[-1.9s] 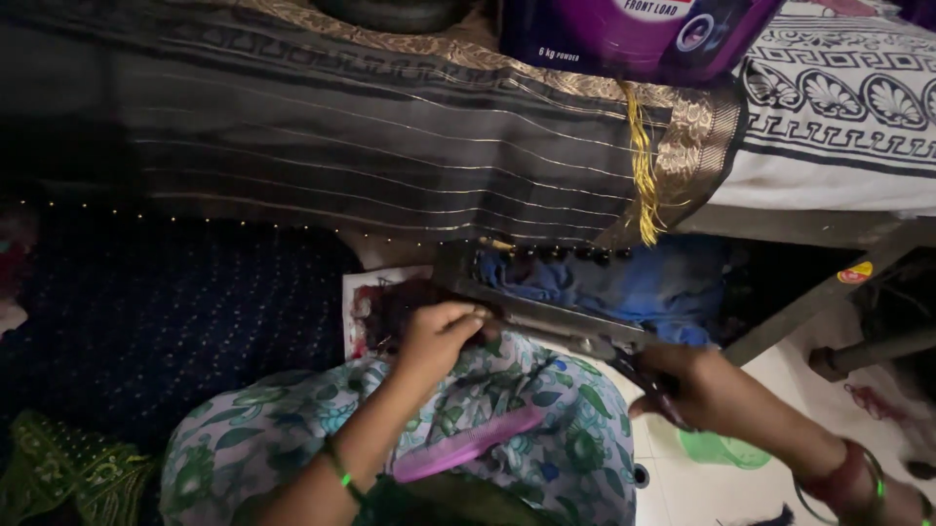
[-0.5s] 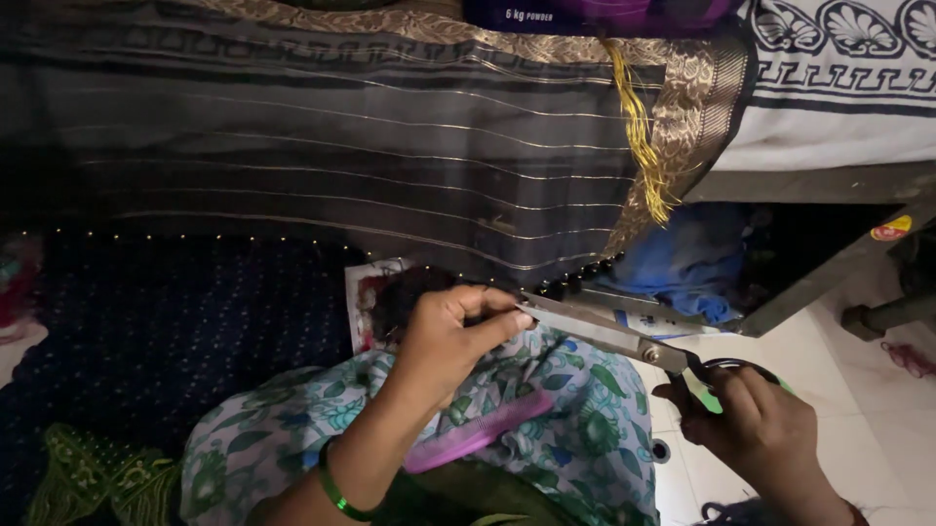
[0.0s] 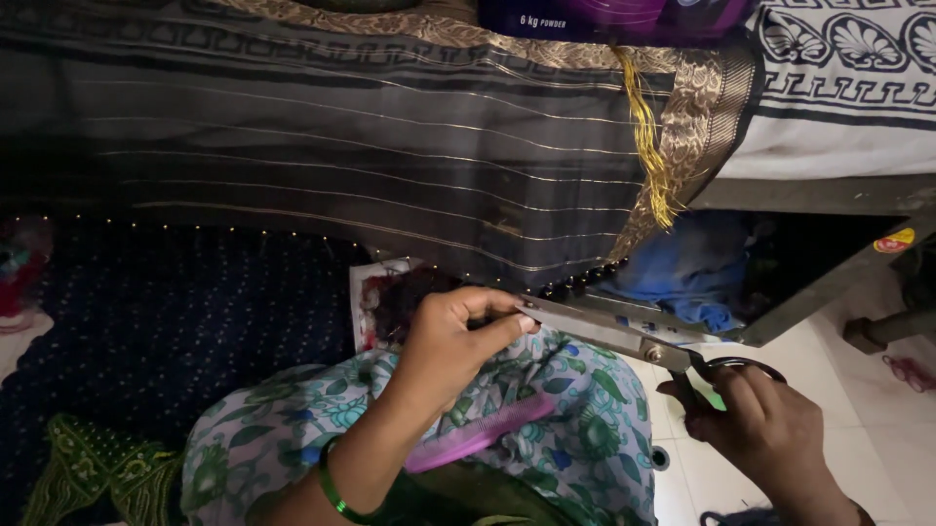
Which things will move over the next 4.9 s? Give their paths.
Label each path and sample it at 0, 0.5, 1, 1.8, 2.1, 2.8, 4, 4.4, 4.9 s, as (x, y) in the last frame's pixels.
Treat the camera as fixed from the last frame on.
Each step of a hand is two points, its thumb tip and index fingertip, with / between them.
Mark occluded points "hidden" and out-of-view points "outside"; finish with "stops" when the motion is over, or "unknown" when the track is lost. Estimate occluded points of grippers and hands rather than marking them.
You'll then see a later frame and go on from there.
large metal scissors with black handles: (654, 352) (661, 346) (660, 356) (538, 456) hidden hidden hidden hidden hidden
small black tassel: (528, 314) (529, 312) (530, 313) hidden hidden hidden (549, 342) hidden hidden
left hand: (526, 324)/(529, 309) (525, 323)/(525, 310) (525, 323)/(523, 310) (425, 281)/(469, 291) (421, 318)/(457, 324) (428, 344)/(433, 334) (496, 280)/(500, 283) (511, 329)/(512, 325) (513, 335)/(512, 334)
right hand: (688, 417)/(720, 382) (698, 413)/(718, 375) (698, 424)/(720, 381) (599, 497)/(581, 464) (468, 439)/(444, 399) (471, 339)/(469, 328) (564, 329)/(563, 321) (549, 327)/(537, 306) (551, 322)/(537, 304)

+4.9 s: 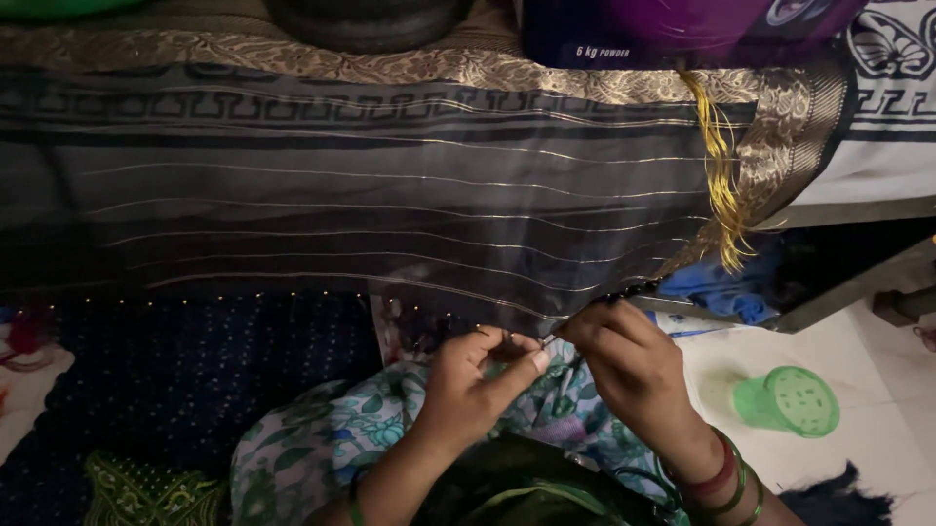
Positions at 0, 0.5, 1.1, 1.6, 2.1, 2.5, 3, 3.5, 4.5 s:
black saree with gold border: (446, 190) (445, 184) (423, 193) (419, 190) (416, 183) (417, 185) (428, 185) (437, 178) (424, 180)
small black tassel: hidden hidden (533, 365) hidden hidden hidden (566, 347) (528, 348) (542, 355)
left hand: (542, 359)/(539, 356) (543, 362)/(543, 353) (521, 335)/(535, 330) (558, 348)/(569, 354) (555, 313)/(574, 332) (551, 324)/(567, 344) (539, 360)/(547, 348) (523, 343)/(546, 352) (536, 334)/(545, 331)
right hand: (581, 344)/(566, 327) (568, 355)/(558, 337) (606, 341)/(606, 329) (597, 339)/(598, 324) (615, 314)/(628, 303) (656, 273)/(672, 270) (664, 341)/(668, 327) (531, 453)/(548, 403) (584, 360)/(575, 351)

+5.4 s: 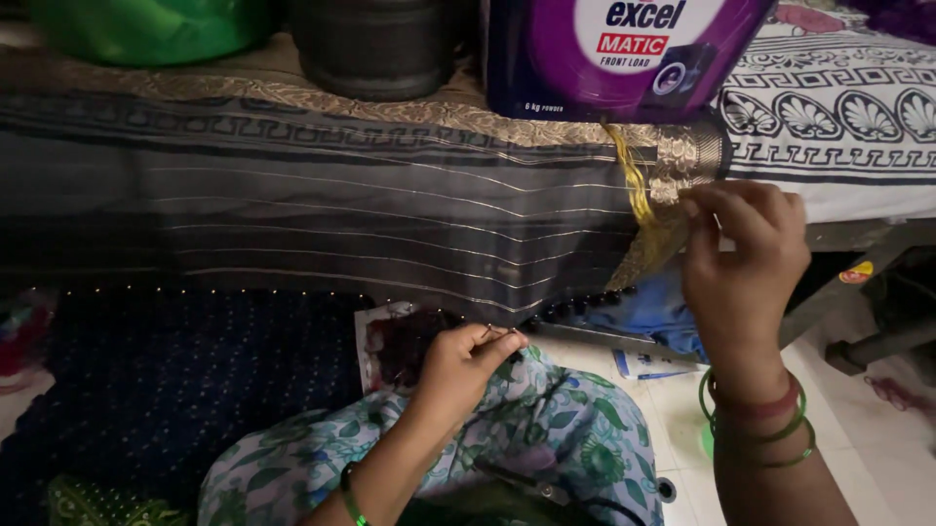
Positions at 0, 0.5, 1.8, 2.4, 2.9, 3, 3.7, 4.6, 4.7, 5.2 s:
black saree with gold border: (409, 205) (415, 195) (424, 189) (417, 184) (412, 186) (419, 184) (412, 186) (416, 191) (423, 189) (428, 189)
left hand: (516, 340)/(522, 339) (510, 336)/(524, 342) (496, 325)/(510, 326) (495, 335)/(498, 325) (486, 333)/(478, 323) (490, 332)/(486, 326) (475, 339)/(470, 323) (470, 335)/(467, 327) (469, 336)/(471, 327) (509, 343)/(498, 332)
right hand: (694, 209)/(687, 200) (546, 402)/(537, 389) (510, 388)/(512, 366) (482, 320)/(464, 303) (475, 293)/(468, 275) (496, 293)/(498, 278) (464, 322)/(440, 305) (471, 324)/(461, 307) (476, 318)/(462, 305) (522, 327)/(514, 326)

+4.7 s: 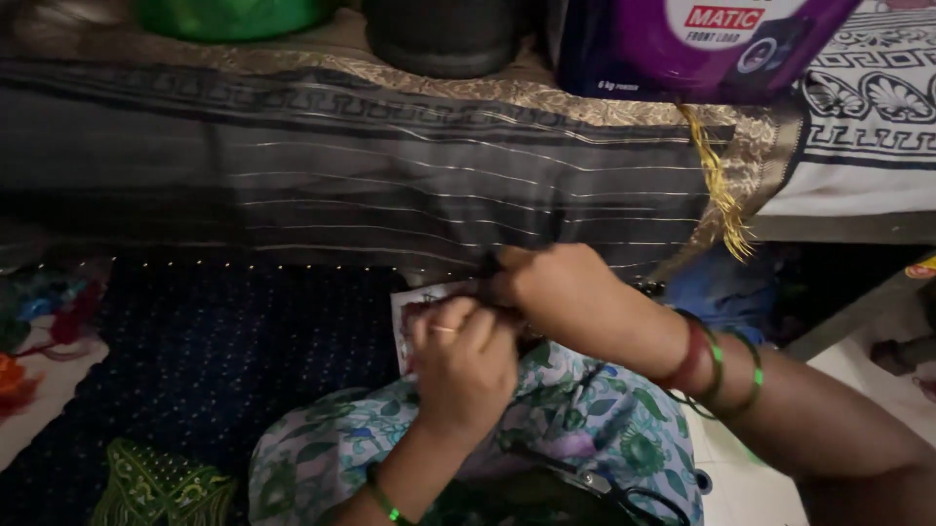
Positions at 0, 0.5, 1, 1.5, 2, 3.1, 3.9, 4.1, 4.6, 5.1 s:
left hand: (509, 327)/(511, 318) (547, 336)/(536, 324) (537, 329)/(530, 323) (545, 332)/(540, 326) (546, 332)/(545, 327) (550, 343)/(548, 341) (545, 334)/(541, 332) (543, 343)/(541, 338) (567, 361)/(559, 346) (537, 337)/(543, 330)
right hand: (517, 309)/(504, 296) (561, 320)/(553, 319) (551, 320)/(545, 319) (556, 321)/(561, 314) (577, 326)/(563, 299) (580, 310)/(579, 303) (588, 321)/(584, 309) (577, 313)/(569, 308) (566, 340)/(564, 344) (575, 338)/(566, 327)

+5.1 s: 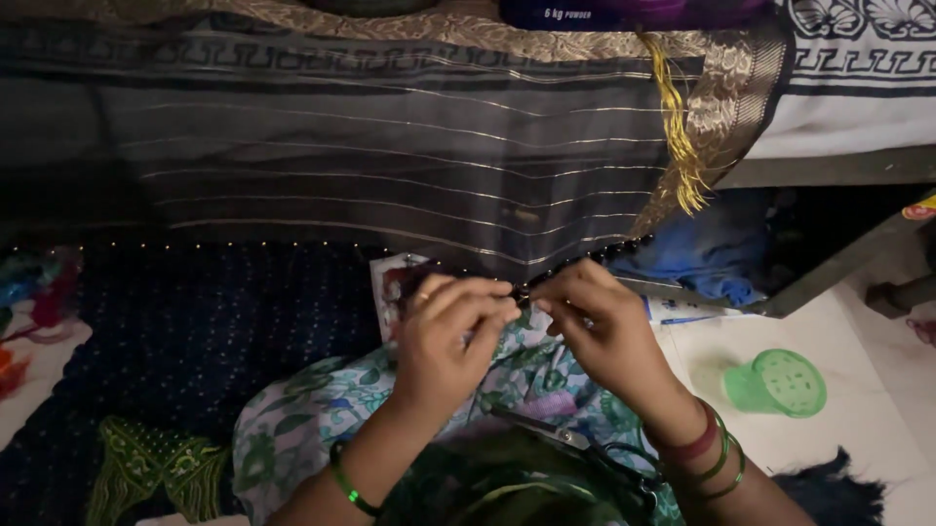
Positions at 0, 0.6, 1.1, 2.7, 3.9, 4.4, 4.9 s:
black saree with gold border: (431, 140) (423, 136) (429, 137) (411, 146) (448, 170) (499, 147) (496, 110)
small black tassel: (521, 295) (525, 288) hidden hidden (509, 136) (509, 136) hidden
left hand: (503, 313)/(508, 305) (518, 298)/(518, 300) (505, 298)/(508, 296) (442, 279)/(422, 256) unknown
right hand: (548, 310)/(537, 299) (549, 313)/(542, 301) (528, 296)/(522, 280) (676, 249)/(688, 214) outside unknown

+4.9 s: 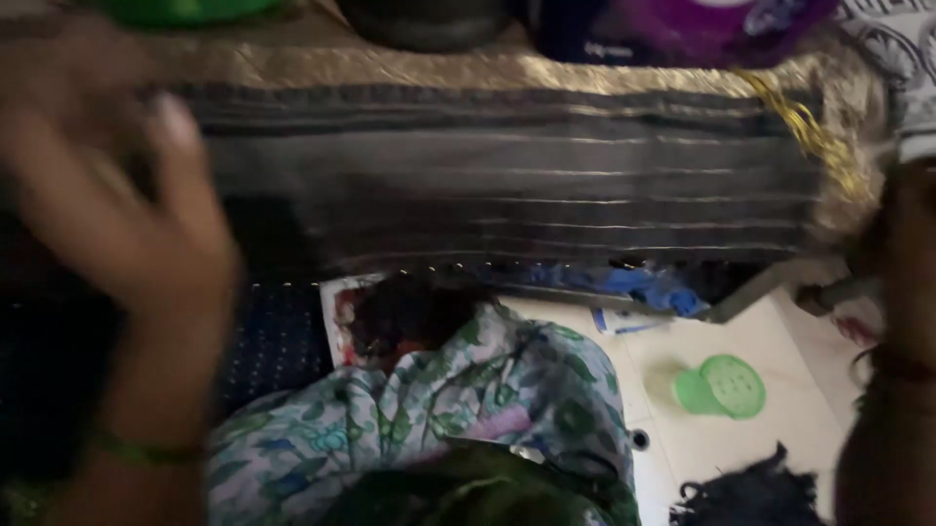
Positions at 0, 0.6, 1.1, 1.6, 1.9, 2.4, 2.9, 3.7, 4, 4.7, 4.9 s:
large metal scissors with black handles: (519, 451) outside (644, 515) (740, 439) (756, 466) (745, 465) (743, 453) (761, 404) (720, 374) (707, 372) (697, 451)
black saree with gold border: (512, 175) (484, 178) (488, 175) (486, 180) (475, 178) (479, 179) (484, 178) (476, 174) stops
small black tassel: hidden hidden (591, 290) (595, 312) (585, 307) (578, 312) (584, 306) (578, 286) (574, 289) (588, 278) (588, 278)
left hand: (232, 154)/(189, 122) (593, 288)/(587, 278) (578, 297)/(578, 297) (582, 320)/(578, 319) (585, 323)/(586, 321) (569, 323)/(565, 327) (571, 320)/(569, 318) (580, 305)/(583, 302) (574, 311)/(576, 307) (552, 308)/(557, 306) (504, 327)/(512, 327)

